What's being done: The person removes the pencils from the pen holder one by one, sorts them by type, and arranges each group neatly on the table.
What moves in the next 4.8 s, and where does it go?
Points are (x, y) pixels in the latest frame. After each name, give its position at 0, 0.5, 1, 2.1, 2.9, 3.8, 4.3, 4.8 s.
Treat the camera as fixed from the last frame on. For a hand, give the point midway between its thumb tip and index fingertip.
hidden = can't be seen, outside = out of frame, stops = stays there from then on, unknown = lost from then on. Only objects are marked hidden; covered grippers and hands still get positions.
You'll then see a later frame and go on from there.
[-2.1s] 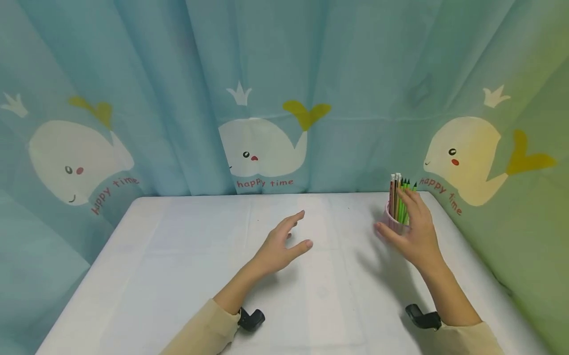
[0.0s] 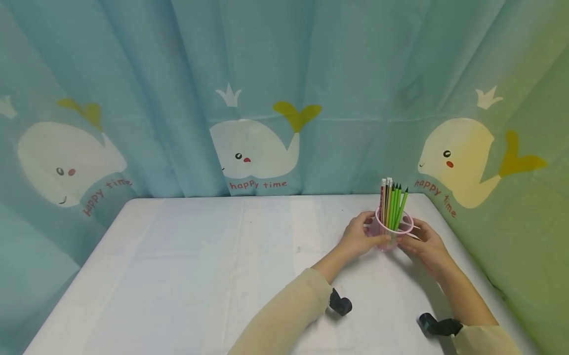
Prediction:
pink mesh pen holder: (391, 230) (384, 234) (375, 237) (344, 240) (322, 240) (301, 239) (289, 240) (279, 241)
left hand: (384, 225) (375, 228) (366, 231) (336, 233) (315, 234) (292, 234) (281, 236) (272, 236)
right hand: (402, 229) (394, 232) (385, 234) (356, 236) (334, 237) (313, 236) (301, 237) (291, 239)

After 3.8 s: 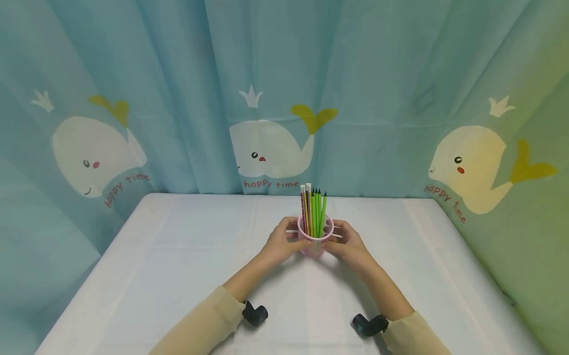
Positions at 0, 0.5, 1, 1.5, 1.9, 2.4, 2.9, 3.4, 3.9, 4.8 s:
pink mesh pen holder: (315, 237) (303, 237) (294, 238) stops
green pencil: hidden hidden hidden hidden hidden hidden hidden (296, 221) (302, 218) (330, 203)
left hand: (305, 232) (294, 233) (285, 233) stops
right hand: (325, 235) (313, 236) (304, 237) (306, 223) (302, 219) (299, 219) (295, 217) (296, 217) (305, 210) (335, 195)

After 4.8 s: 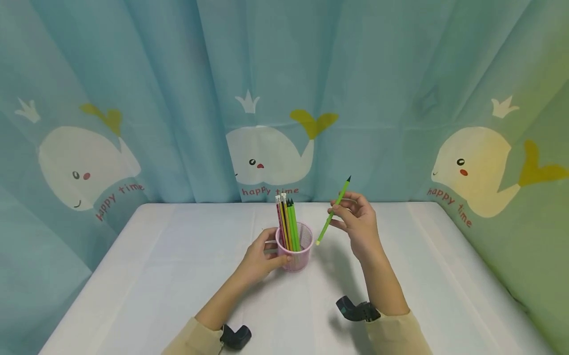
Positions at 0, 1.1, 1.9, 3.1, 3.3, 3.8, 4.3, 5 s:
green pencil: (333, 211) (331, 235) (329, 247) (327, 253) stops
right hand: (337, 202) (331, 221) (327, 235) (324, 227) (315, 218) (293, 222) (300, 224) (308, 215)

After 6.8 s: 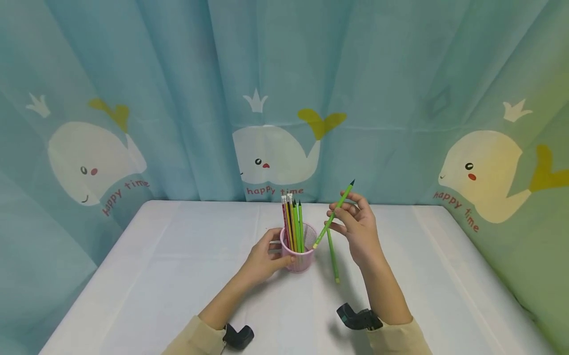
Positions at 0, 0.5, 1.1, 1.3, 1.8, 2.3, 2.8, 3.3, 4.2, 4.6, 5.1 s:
green pencil: (334, 214) (341, 212) (348, 217) (347, 219) (347, 225) (350, 233) (350, 240) (352, 244) (346, 251) (345, 253) (340, 256)
right hand: (339, 202) (351, 200) (355, 202) (353, 205) (352, 210) (351, 215) (349, 222) (348, 227) (342, 236) (341, 238) (340, 240)

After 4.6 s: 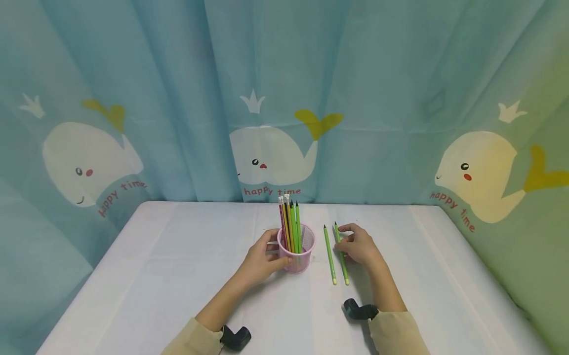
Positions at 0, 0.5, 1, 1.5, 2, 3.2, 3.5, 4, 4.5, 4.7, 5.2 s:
green pencil: (341, 253) (336, 256) (330, 256) stops
green pencil: hidden hidden hidden hidden (299, 230) (317, 218) (322, 216) (328, 218) (331, 218) (334, 219) (338, 219)
right hand: (338, 238) (337, 240) (333, 224) (315, 221) (299, 227) (322, 210) (328, 204) (333, 204) (340, 202) (341, 202) (346, 203)

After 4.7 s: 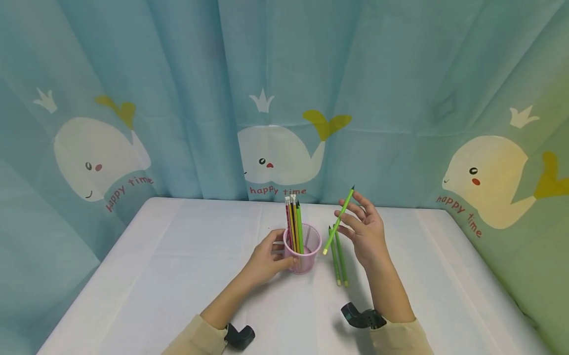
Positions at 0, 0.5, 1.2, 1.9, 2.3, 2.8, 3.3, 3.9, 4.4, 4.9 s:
green pencil: (340, 220) (344, 220) (354, 223) (354, 234) (355, 237) (354, 243) (353, 248) (351, 253) (349, 254) (343, 256)
right hand: (348, 204) (352, 205) (360, 208) (358, 218) (357, 222) (355, 227) (352, 232) (348, 237) stops

